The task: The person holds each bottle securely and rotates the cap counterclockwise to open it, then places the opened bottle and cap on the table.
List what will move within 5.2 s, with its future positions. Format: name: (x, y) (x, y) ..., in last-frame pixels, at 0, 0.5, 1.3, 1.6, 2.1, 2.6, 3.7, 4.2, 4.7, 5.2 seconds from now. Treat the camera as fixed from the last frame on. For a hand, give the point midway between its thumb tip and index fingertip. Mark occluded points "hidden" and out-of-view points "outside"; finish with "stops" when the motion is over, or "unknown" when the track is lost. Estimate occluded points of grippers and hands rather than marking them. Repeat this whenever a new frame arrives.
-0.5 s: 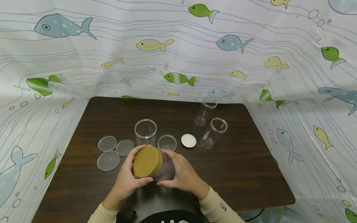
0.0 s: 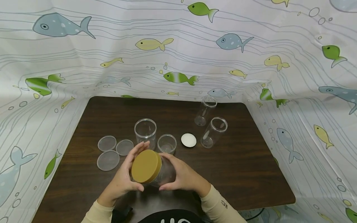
gold screw cap: (146, 167) (145, 171) (146, 168) (147, 172) (147, 159) (147, 164) (148, 164) (146, 166) (145, 155) (145, 163)
wide clear plastic jar: (161, 172) (160, 175) (161, 173) (162, 177) (161, 165) (162, 170) (162, 170) (161, 171) (160, 163) (160, 170)
left hand: (139, 164) (144, 171) (143, 166) (146, 171) (145, 160) (140, 163) (142, 161) (144, 166) (143, 154) (141, 160)
right hand: (155, 173) (155, 177) (156, 174) (156, 177) (156, 167) (156, 170) (157, 171) (156, 172) (156, 164) (155, 170)

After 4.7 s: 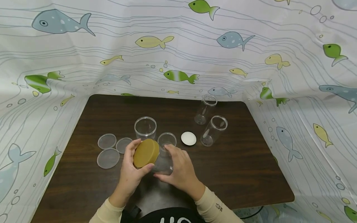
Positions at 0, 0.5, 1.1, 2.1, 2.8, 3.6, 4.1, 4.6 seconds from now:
gold screw cap: (146, 154) (145, 161) (146, 153) (145, 158) (122, 155) (135, 169) stops
wide clear plastic jar: (160, 161) (160, 168) (160, 161) (160, 166) (167, 152) (184, 141) (192, 130) (183, 120)
left hand: (143, 152) (141, 158) (142, 152) (141, 156) (111, 148) (124, 171) stops
right hand: (156, 162) (156, 169) (155, 163) (155, 167) (166, 157) (183, 142) (190, 129) (181, 120)

